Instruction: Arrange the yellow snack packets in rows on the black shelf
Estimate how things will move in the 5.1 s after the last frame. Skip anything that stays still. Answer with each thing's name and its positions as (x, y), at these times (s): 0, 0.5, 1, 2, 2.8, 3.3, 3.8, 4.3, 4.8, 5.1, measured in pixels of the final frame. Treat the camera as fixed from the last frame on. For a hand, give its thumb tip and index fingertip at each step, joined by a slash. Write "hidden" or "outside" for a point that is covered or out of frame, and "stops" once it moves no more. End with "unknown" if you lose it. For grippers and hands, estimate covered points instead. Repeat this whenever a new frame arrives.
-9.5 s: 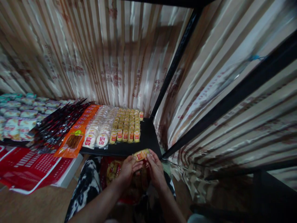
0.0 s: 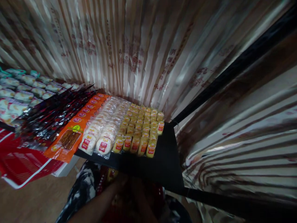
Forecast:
yellow snack packet with red label: hidden hidden (137, 190) (153, 183) (165, 156) (171, 142) (176, 136) (174, 126) (168, 120) (166, 119)

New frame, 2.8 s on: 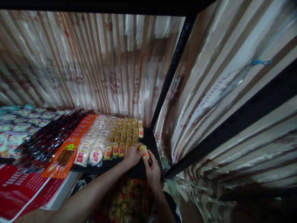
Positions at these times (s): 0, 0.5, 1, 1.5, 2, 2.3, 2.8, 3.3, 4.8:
yellow snack packet with red label: (144, 152) (148, 141) (152, 136) (150, 129) (146, 125) stops
left hand: (143, 150)/(144, 146) (147, 138)/(148, 138) (149, 135)/(150, 135) (149, 135)/(147, 132) (147, 136)/(145, 133) unknown
right hand: (146, 157)/(147, 151) (148, 144)/(151, 140) (154, 136)/(158, 135) (151, 129)/(153, 126) (147, 126)/(149, 124) (147, 127)/(147, 127) (146, 128)/(148, 128) (149, 142)/(149, 140) unknown

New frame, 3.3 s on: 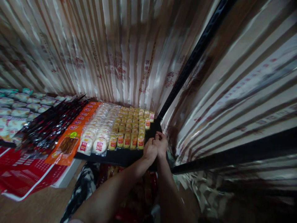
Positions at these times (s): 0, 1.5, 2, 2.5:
left hand: (154, 142)/(156, 141) (135, 170)/(138, 168) (129, 173)/(132, 173) unknown

